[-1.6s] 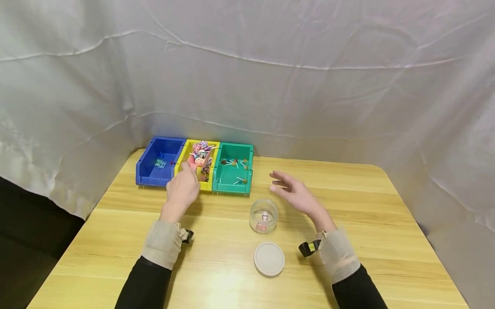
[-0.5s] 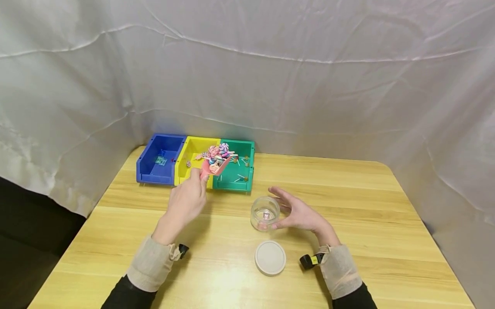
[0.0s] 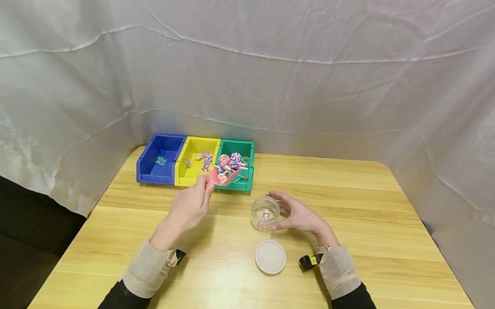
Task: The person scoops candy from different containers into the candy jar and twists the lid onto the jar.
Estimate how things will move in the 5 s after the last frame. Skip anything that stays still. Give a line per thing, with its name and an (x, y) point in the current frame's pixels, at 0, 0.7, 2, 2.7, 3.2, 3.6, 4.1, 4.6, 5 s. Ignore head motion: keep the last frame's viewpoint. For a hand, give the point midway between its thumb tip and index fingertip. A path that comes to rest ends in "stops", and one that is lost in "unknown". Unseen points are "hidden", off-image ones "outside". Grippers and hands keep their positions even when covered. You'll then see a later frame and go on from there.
pink plastic scoop: (225, 174) (238, 193) (252, 209) (254, 208) (256, 209) (260, 208) (265, 211) (265, 209) (257, 205)
bunch of swirl lollipops: (230, 165) (245, 184) (258, 205) (260, 207) (261, 209) (268, 210) stops
left hand: (214, 185) (226, 200) (238, 212) (244, 208) (246, 206) (246, 208) (257, 209) (257, 210) (245, 205)

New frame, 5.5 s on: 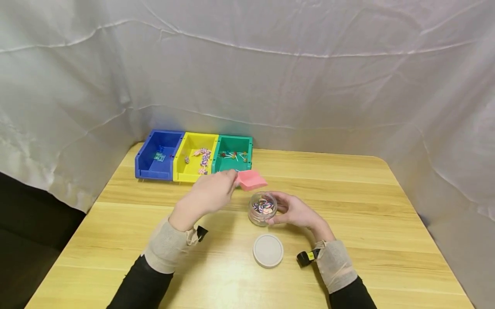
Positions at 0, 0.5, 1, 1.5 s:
pink plastic scoop: (250, 179) (241, 155) (229, 142) (224, 141)
left hand: (239, 184) (232, 165) (220, 153) (217, 153)
right hand: (268, 208) (270, 192) (269, 159) (256, 152)

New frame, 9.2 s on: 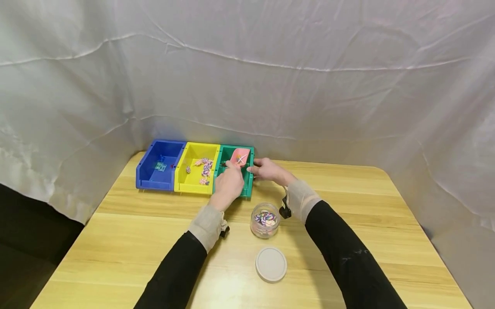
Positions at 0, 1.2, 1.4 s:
right hand: (249, 165) (272, 174) (275, 190)

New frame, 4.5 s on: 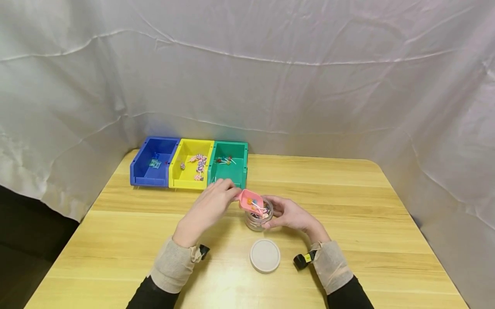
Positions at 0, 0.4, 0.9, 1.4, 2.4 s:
pink plastic scoop: (251, 202) (250, 201) (250, 201) (250, 194) (217, 160)
bunch of small round lollipops: (254, 205) (261, 209) (264, 213) stops
left hand: (240, 195) (240, 193) (239, 193) (241, 190) (204, 166)
right hand: (263, 212) (263, 211) (264, 212) (265, 210) (258, 164)

